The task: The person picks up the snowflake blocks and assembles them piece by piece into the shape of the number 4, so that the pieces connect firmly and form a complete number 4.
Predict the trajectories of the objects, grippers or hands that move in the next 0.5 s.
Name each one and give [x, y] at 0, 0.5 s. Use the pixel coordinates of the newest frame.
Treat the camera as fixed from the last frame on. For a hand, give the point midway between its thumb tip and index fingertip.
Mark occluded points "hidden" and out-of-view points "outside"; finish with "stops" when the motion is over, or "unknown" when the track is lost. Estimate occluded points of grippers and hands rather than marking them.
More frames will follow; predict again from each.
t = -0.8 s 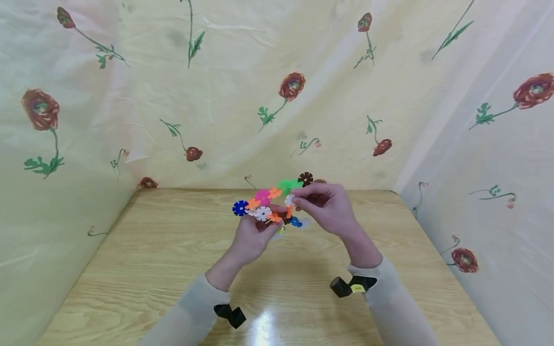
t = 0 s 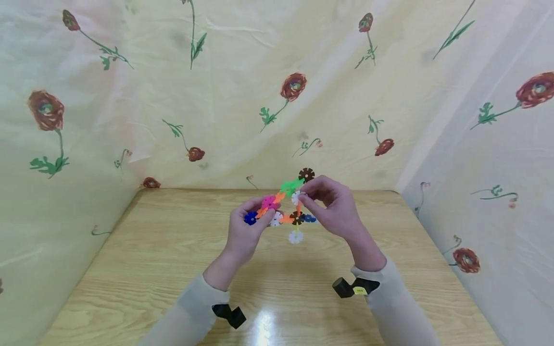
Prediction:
right hand: [309, 196] [316, 212]

